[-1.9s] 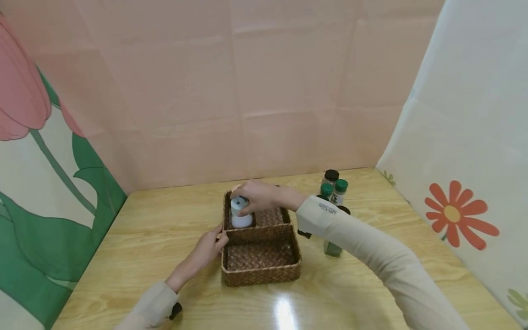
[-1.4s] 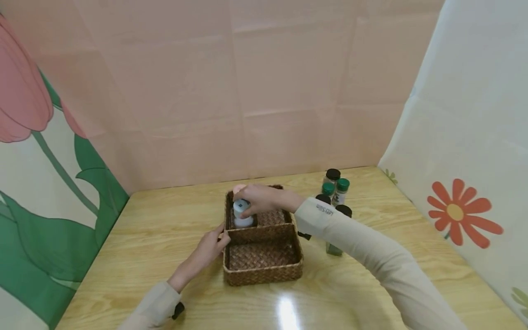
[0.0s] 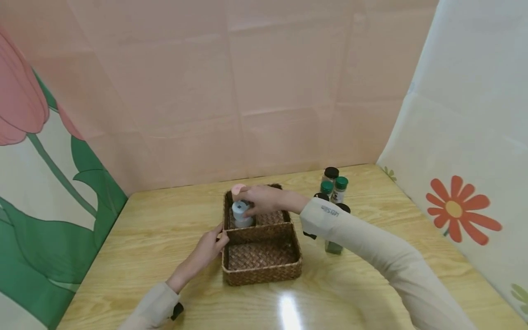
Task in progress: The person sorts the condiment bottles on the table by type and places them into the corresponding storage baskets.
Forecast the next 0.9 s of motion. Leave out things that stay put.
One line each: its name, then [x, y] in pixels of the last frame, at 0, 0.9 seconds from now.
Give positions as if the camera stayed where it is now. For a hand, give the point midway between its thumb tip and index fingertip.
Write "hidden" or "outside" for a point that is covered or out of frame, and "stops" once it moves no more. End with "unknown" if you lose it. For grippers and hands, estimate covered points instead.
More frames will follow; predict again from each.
right hand: [251, 209] [267, 201]

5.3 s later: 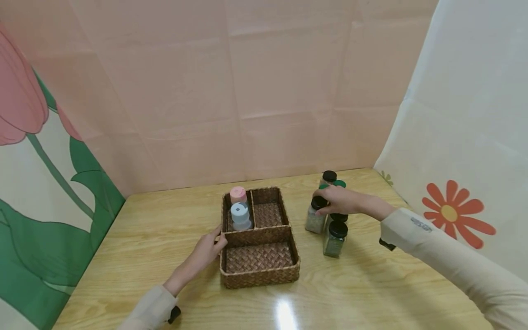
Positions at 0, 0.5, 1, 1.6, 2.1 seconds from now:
black-lidded jar of gray spice: [316, 215] [316, 215] [316, 214] [314, 210] [313, 204]
right hand: [327, 206] [326, 205] [327, 205] [326, 199] [322, 193]

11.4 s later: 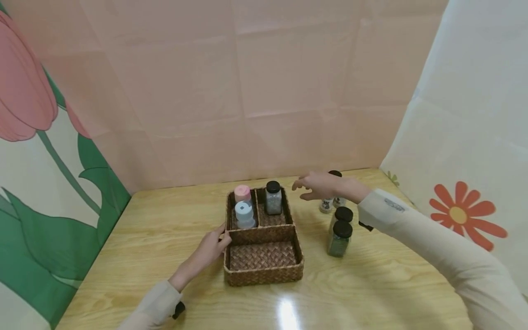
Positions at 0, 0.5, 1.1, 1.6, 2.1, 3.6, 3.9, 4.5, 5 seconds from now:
right hand: [310, 195] [318, 200] [329, 208] [336, 212] [341, 217] [349, 218] [348, 216] stops

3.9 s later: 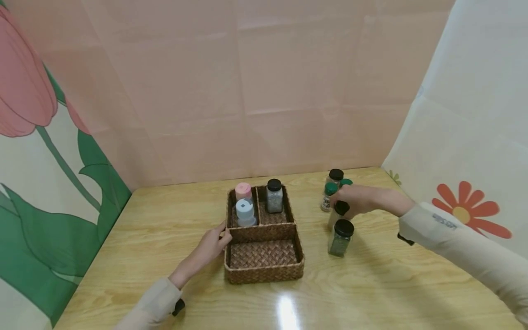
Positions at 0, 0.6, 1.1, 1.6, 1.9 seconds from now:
right hand: [350, 215] [349, 215] [348, 212] [343, 206] [342, 203]

